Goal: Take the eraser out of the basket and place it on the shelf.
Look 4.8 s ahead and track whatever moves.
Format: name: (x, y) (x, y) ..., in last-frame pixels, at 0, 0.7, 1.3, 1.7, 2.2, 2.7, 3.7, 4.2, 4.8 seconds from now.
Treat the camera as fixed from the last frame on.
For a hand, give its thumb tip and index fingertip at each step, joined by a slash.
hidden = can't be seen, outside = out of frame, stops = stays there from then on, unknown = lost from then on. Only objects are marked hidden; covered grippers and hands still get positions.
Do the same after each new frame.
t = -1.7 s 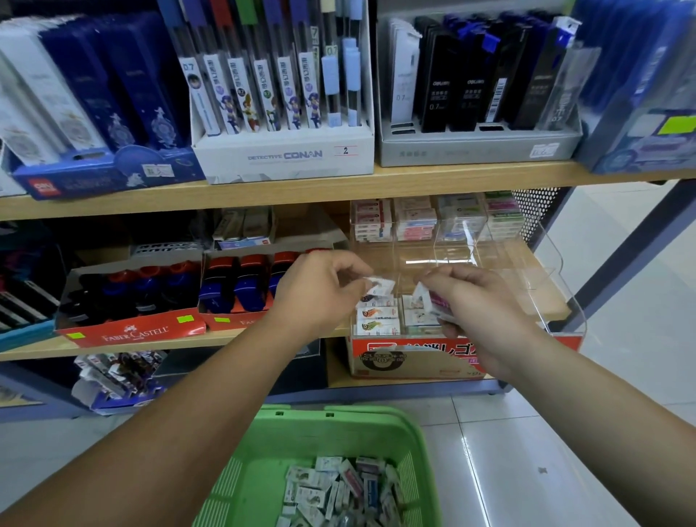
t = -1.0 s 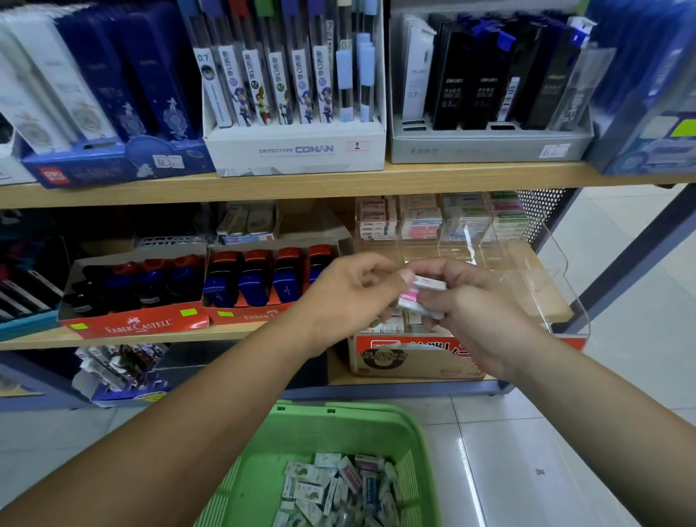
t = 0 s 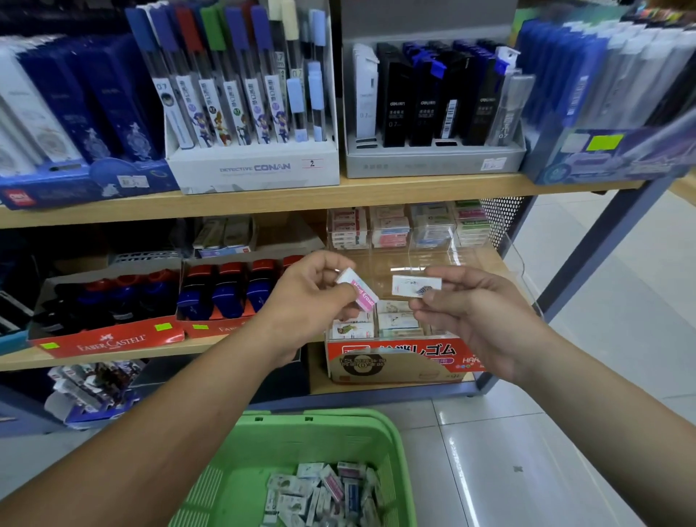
pink-label white eraser: (358, 289) (310, 279) (390, 301) (452, 305) (444, 305) stops
white eraser with dark picture: (415, 286) (345, 309) hidden hidden hidden hidden hidden hidden hidden
left hand: (356, 290)/(356, 269) (304, 283)/(295, 271) (376, 300)/(378, 291) (443, 293)/(453, 294) (429, 291)/(437, 280) (330, 450)/(329, 440) outside outside/(315, 508) outside
right hand: (425, 304)/(425, 278) (345, 304)/(331, 298) (462, 274)/(457, 268) (525, 265)/(520, 245) (480, 288)/(474, 285) (359, 506)/(369, 478) outside (345, 493)/(341, 494) outside/(323, 483)

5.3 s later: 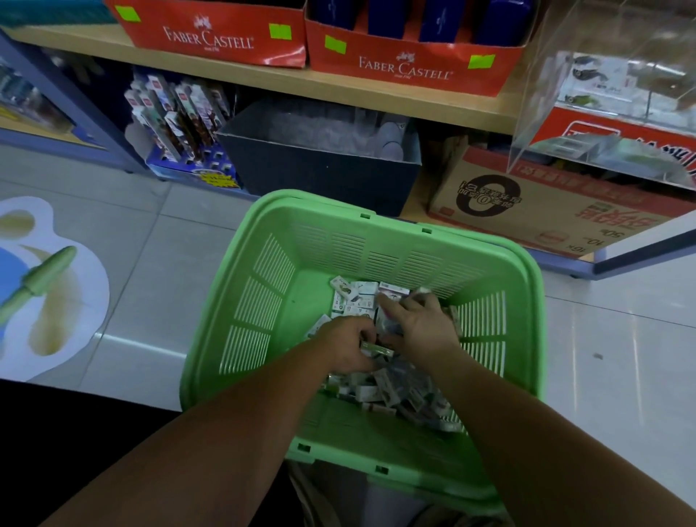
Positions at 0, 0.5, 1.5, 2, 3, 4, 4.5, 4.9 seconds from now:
handful of wrapped erasers: (389, 319) (406, 301) (582, 229) (631, 145) outside outside outside outside
left hand: (382, 367)/(376, 345) (363, 341)/(365, 324) (520, 260)/(577, 187) (568, 162)/(604, 53) outside outside outside outside
right hand: (382, 335)/(382, 288) (392, 303)/(405, 314) (556, 247)/(510, 168) (627, 140)/(601, 83) outside outside outside outside

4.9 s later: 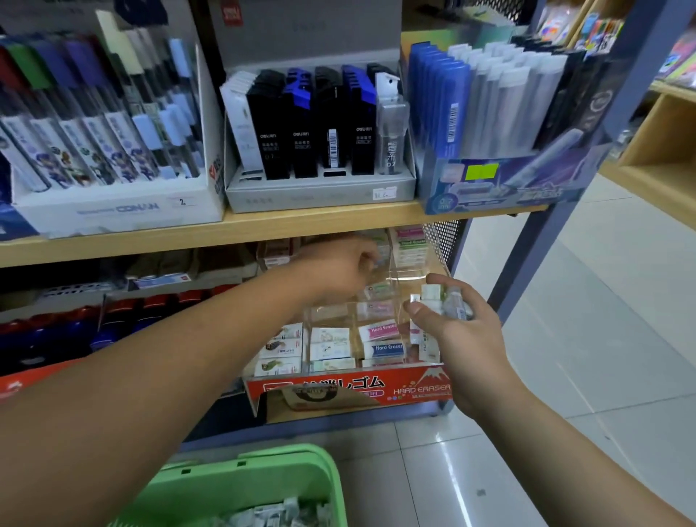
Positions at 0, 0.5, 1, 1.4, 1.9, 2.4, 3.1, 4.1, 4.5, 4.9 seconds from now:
handful of wrapped erasers: (442, 309) (439, 312) (435, 310) (428, 312) (402, 316) (406, 315) (410, 320) (511, 343) (470, 329) (383, 318)
white eraser with pink stripe: hidden hidden (393, 318) (363, 297) (356, 316) (309, 310) (331, 323) hidden hidden hidden
white eraser with food picture: hidden hidden hidden hidden hidden hidden (393, 324) (483, 352) (426, 333) (286, 333)
blue-label white eraser: hidden hidden hidden hidden hidden hidden hidden hidden (458, 326) (367, 318)
left hand: (373, 265)/(378, 270) (383, 276)/(400, 248) (390, 298)/(397, 297) (349, 310)/(353, 289) (342, 328)/(350, 306) (311, 300)/(322, 292) (316, 325)/(311, 314) (444, 309)/(455, 314) (423, 316)/(421, 311) (283, 318)/(282, 319)
right hand: (414, 298)/(428, 275) (413, 300)/(427, 278) (405, 308)/(414, 284) (398, 308)/(409, 283) (368, 320)/(379, 290) (368, 308)/(387, 279) (383, 327)/(390, 287) (478, 349)/(490, 316) (434, 336)/(449, 306) (350, 329)/(369, 300)

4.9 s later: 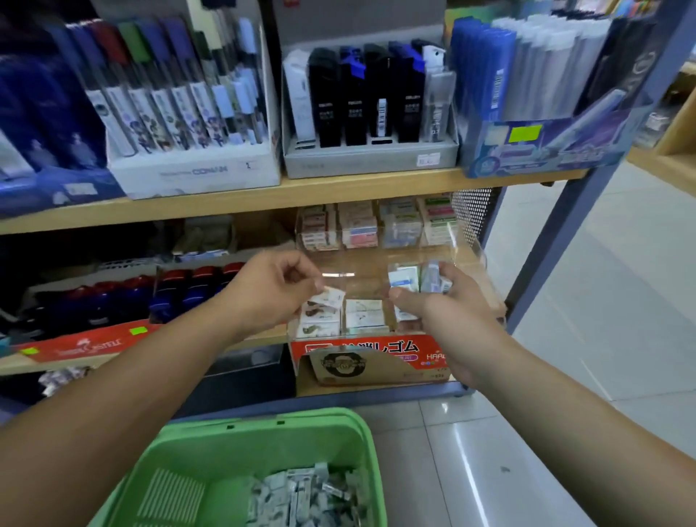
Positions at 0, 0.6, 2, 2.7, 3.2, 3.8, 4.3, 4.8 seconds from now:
handful of wrapped erasers: (419, 284) (378, 290) (378, 296) (393, 291) (380, 289) (499, 270) (536, 285) (539, 285)
blue-label white eraser: (403, 284) (363, 296) (351, 315) (327, 295) (320, 297) (397, 266) (460, 287) (468, 307)
pale green-white eraser: hidden hidden hidden (371, 292) (355, 293) (479, 265) (510, 283) (514, 280)
left hand: (324, 283)/(323, 283) (313, 316)/(314, 318) (344, 288)/(347, 288) (311, 287)/(316, 283) (307, 306)/(314, 275) (392, 265)/(394, 256) (444, 287)/(453, 281) (453, 301)/(461, 300)
right hand: (388, 292)/(405, 268) (350, 305)/(369, 275) (342, 314)/(354, 275) (376, 302)/(373, 283) (357, 297)/(360, 278) (479, 266)/(491, 246) (512, 288)/(523, 266) (516, 290)/(525, 267)

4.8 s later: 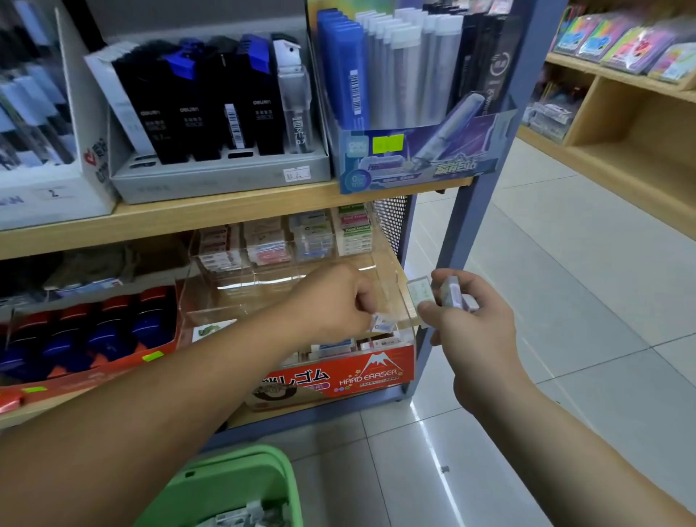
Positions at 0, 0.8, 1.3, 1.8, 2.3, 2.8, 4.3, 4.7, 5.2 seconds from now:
handful of wrapped erasers: (446, 296) (437, 304) (415, 300) (353, 327) (332, 334) (330, 325) hidden hidden hidden
pale green-white eraser: (421, 293) (400, 315) (338, 287) (274, 346) (275, 340) (270, 334) (270, 334) (270, 334) hidden
pale blue wrapped eraser: hidden hidden (408, 296) (342, 314) (319, 321) (313, 314) (320, 269) (318, 271) (315, 273)
pink-label white eraser: hidden hidden hidden (368, 338) (351, 342) (350, 333) (361, 292) (345, 288) (332, 344)
left hand: (367, 318)/(373, 317) (401, 283)/(407, 290) (332, 282)/(336, 278) (268, 356)/(276, 335) (271, 341)/(282, 332) (272, 317)/(285, 316) (297, 267)/(325, 251) (328, 259)/(334, 260) (340, 334)/(337, 325)
right hand: (426, 302)/(431, 277) (402, 305)/(413, 277) (376, 297)/(388, 275) (333, 309)/(317, 288) (319, 330)/(312, 299) (316, 331)/(309, 303) (357, 288)/(354, 273) (343, 300)/(343, 278) (359, 297)/(358, 283)

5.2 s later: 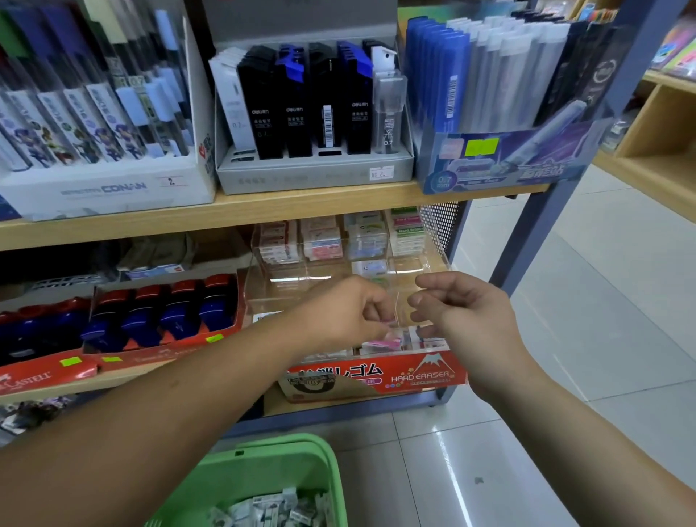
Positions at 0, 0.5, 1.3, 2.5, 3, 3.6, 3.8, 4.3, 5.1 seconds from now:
pink-label white eraser: (382, 341) (389, 322) (387, 318) (377, 318) (377, 318) (377, 318) (377, 318) (377, 318) hidden
handful of wrapped erasers: hidden hidden hidden hidden outside outside (264, 521) (228, 491) (308, 322)
white eraser with orange picture: hidden hidden hidden hidden hidden hidden hidden (190, 451) (228, 330)
left hand: (395, 332)/(392, 323) (388, 342)/(389, 349) (384, 335)/(385, 335) outside outside (269, 498)/(289, 523) (249, 506)/(265, 516) (193, 445)/(232, 447) (233, 325)/(231, 295)
right hand: (418, 297)/(418, 283) (406, 311)/(407, 297) (413, 321)/(413, 309) outside outside (275, 486)/(281, 481) (246, 482)/(268, 480) (183, 457)/(220, 433) (284, 310)/(303, 282)

